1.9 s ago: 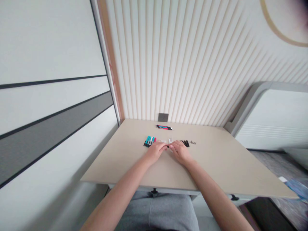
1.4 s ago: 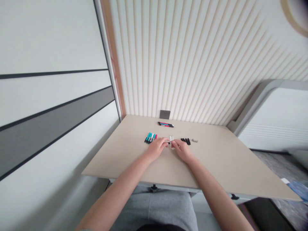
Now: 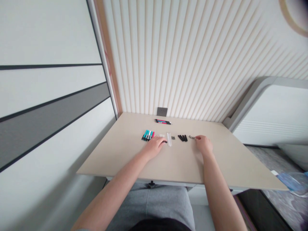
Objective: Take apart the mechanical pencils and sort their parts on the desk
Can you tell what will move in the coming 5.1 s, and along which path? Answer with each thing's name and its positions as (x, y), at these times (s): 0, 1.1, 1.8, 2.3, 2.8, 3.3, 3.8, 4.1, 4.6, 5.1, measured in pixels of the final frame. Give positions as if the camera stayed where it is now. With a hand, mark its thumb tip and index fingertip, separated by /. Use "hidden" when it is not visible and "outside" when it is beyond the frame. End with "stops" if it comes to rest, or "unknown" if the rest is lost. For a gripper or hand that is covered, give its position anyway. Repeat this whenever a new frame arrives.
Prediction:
black pencil grip section: (165, 142) (165, 143) (165, 143) (164, 143) (165, 142) (167, 139) (167, 141) (173, 139) (180, 137) (180, 137)
left hand: (164, 144)/(167, 143) (165, 145)/(168, 144) (165, 145)/(168, 144) (165, 145)/(168, 144) (165, 143)/(167, 140) (164, 142)/(166, 140) (166, 144)/(166, 146) (168, 147)/(168, 149) stops
right hand: (197, 139)/(196, 138) (196, 139)/(195, 136) (196, 139)/(195, 134) (191, 137)/(193, 134) (180, 135)/(178, 134) (172, 140)/(170, 139) (171, 141)/(169, 139) (174, 137)/(173, 133) (179, 139)/(178, 137) (181, 139)/(179, 138)

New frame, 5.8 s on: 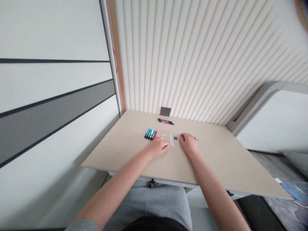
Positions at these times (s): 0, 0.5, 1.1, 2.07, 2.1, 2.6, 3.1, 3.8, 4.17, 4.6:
pink and black mechanical pencil: (166, 122) (166, 122) (167, 122) (163, 131) (163, 132) (161, 135) stops
left hand: (169, 146)/(168, 149) (169, 146)/(167, 150) (170, 147)/(167, 150) (158, 133)/(158, 133) (157, 133)/(157, 134) (155, 135)/(156, 134) stops
right hand: (183, 137)/(181, 137) (177, 128)/(174, 126) (175, 126)/(173, 125) (175, 134)/(172, 134) (175, 134)/(172, 134) (173, 137)/(170, 137) (174, 137)/(172, 143) (174, 138)/(172, 135) stops

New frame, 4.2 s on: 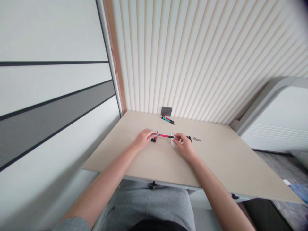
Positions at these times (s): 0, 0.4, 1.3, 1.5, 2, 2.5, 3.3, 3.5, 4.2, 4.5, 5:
small silver pencil tip: (176, 137) (175, 137) (192, 132) (203, 135) (203, 140) stops
right hand: (175, 139)/(174, 136) (176, 138)/(174, 137) (192, 134)/(190, 132) (203, 137)/(201, 136) (203, 142)/(201, 137) (204, 142)/(202, 137) (175, 139)/(175, 146) (176, 139)/(175, 147) (175, 141)/(174, 142) (176, 139)/(175, 148) (177, 138)/(175, 145)

